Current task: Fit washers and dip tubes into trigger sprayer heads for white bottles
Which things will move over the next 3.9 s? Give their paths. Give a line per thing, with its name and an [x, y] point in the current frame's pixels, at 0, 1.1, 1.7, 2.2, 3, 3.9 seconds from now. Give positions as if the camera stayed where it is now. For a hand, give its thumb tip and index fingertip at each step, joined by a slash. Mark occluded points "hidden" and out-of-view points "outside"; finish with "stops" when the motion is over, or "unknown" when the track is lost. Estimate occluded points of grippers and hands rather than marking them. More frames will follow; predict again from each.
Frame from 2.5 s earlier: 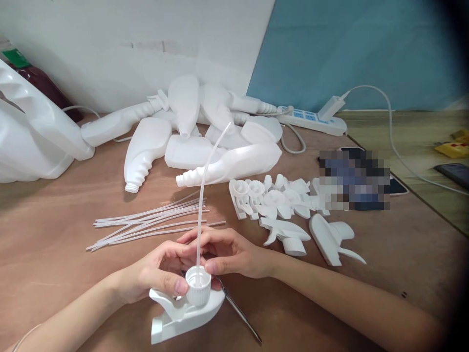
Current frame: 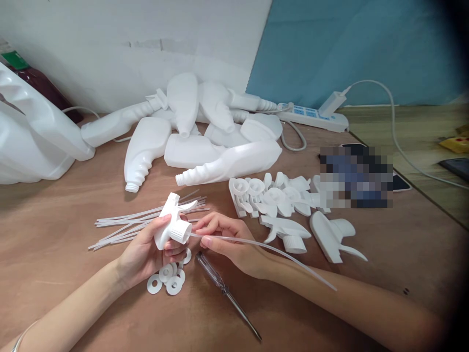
white trigger sprayer head: [171, 224] [176, 232] [176, 234] [174, 234] [175, 239] [169, 251]
thin white dip tube: [267, 248] [281, 265] [288, 278] [289, 280] [291, 283] [286, 281]
left hand: [174, 214]/[186, 220] [191, 244]/[202, 237] [189, 241]/[205, 235] [183, 252]/[197, 241] [178, 234]/[174, 255] [169, 260]/[159, 274]
right hand: [202, 241]/[201, 241] [199, 246]/[207, 266] [201, 241]/[213, 274] [202, 243]/[218, 270] [202, 242]/[217, 271] [198, 250]/[218, 276]

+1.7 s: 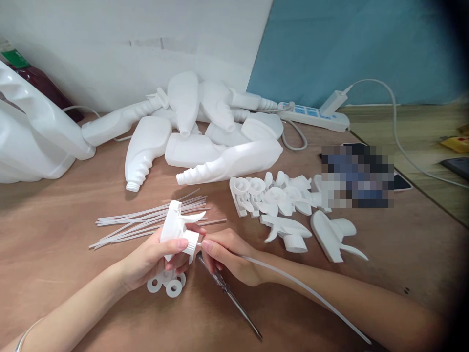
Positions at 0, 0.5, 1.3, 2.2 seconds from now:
white trigger sprayer head: [177, 233] [175, 233] [176, 238] [170, 250]
left hand: [190, 240]/[206, 234] [184, 250]/[198, 240] [179, 232]/[175, 254] [170, 259]/[160, 273]
right hand: [202, 240]/[214, 273] [202, 241]/[219, 269] [202, 241]/[218, 269] [199, 249]/[219, 275]

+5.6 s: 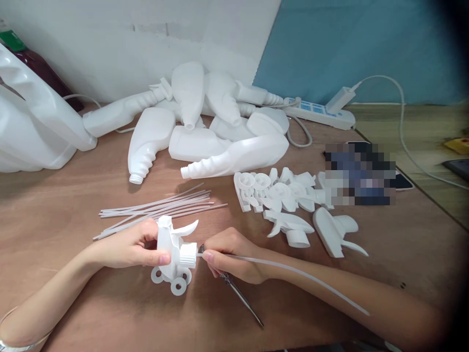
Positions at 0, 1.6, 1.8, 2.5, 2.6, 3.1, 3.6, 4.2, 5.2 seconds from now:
white trigger sprayer head: hidden [160, 243] [160, 238] [148, 254] [150, 251] [155, 241] [168, 227] [186, 211] [183, 212]
thin white dip tube: [288, 268] [343, 241] [252, 213] [175, 208] [163, 223] [138, 216] stops
clear-handled screwdriver: [232, 284] [232, 284] [232, 284] [232, 284] [232, 284] [232, 284] [224, 278] hidden hidden
right hand: [204, 254]/[221, 277] [215, 251]/[237, 269] [215, 232]/[242, 242] [209, 237]/[237, 243] [209, 240]/[237, 244] [213, 228]/[213, 233] [211, 284]/[220, 274] unknown

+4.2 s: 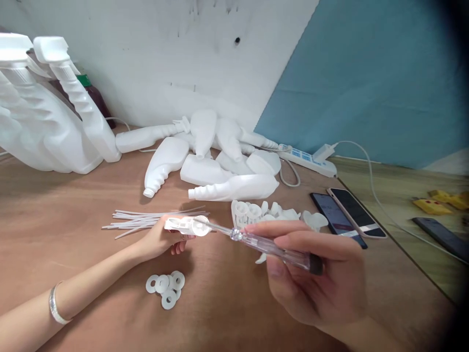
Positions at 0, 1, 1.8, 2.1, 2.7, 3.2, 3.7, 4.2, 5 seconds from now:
white trigger sprayer head: [189, 226] [186, 226] [186, 227] [185, 227] [186, 229] [187, 233] [184, 224] [180, 216] [164, 221]
clear-handled screwdriver: [245, 238] [228, 227] [227, 218] [229, 215] [231, 210] [233, 209] [236, 209] [216, 222] [208, 233]
left hand: [194, 235]/[189, 238] [193, 238]/[181, 244] [194, 237]/[188, 240] [192, 237]/[184, 241] [189, 239]/[187, 243] [192, 246]/[184, 248] [184, 235]/[182, 232] [176, 212]/[192, 222] [169, 212]/[167, 225]
right hand: [268, 256]/[280, 248] [231, 229]/[230, 230] [228, 222]/[240, 221] [230, 220]/[245, 215] [232, 209]/[248, 206] [234, 205]/[250, 203] [237, 207]/[255, 204] [215, 230]/[228, 233] [210, 238]/[226, 244]

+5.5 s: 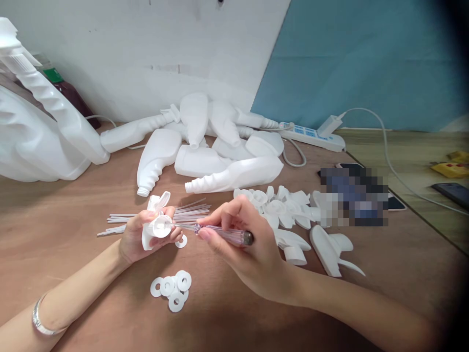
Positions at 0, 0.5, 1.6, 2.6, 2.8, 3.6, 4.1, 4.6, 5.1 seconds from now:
white trigger sprayer head: [157, 223] [153, 219] [158, 225] [162, 222] [167, 226] [179, 250] [174, 226] [164, 212] [168, 222]
clear-handled screwdriver: [206, 231] [205, 228] [208, 217] [232, 242] [220, 250] [220, 246] [220, 245] [221, 251] [220, 247]
white ring washer: hidden hidden hidden hidden hidden hidden [196, 240] [196, 274] [196, 274]
left hand: [161, 213]/[162, 228] [157, 210]/[155, 224] [161, 212]/[162, 229] [166, 209]/[164, 225] [170, 220]/[173, 231] [192, 258]/[193, 245] [187, 234]/[179, 220] [175, 221]/[176, 220] [181, 226]/[172, 218]
right hand: [207, 235]/[227, 235] [205, 234]/[225, 235] [208, 211]/[224, 212] [215, 210]/[226, 227] [203, 225]/[195, 237] [205, 224]/[186, 228] [204, 223]/[187, 227] [206, 235]/[178, 243] [204, 233]/[187, 236]

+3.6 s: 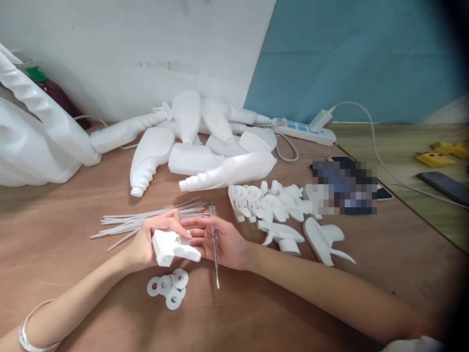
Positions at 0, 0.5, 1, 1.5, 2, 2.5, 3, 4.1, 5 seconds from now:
white trigger sprayer head: [173, 248] [168, 225] [158, 211] [162, 221] [162, 216] [165, 216] [162, 213] [171, 215] [210, 207]
white ring washer: hidden [192, 238] [192, 272] stops
left hand: [187, 255]/[188, 243] [181, 232]/[174, 219] [169, 220]/[170, 218] [175, 225]/[166, 217] [174, 219]/[163, 218] [179, 222]/[170, 219] [178, 217]/[167, 220] [181, 220]/[174, 218] [207, 208]/[220, 199]
right hand: [199, 221]/[181, 226] [198, 221]/[181, 225] [200, 232]/[172, 241] [199, 230]/[181, 234] [198, 228]/[182, 232] [200, 227]/[188, 229] [202, 226]/[193, 225] [197, 228]/[190, 226] [199, 231]/[190, 232]

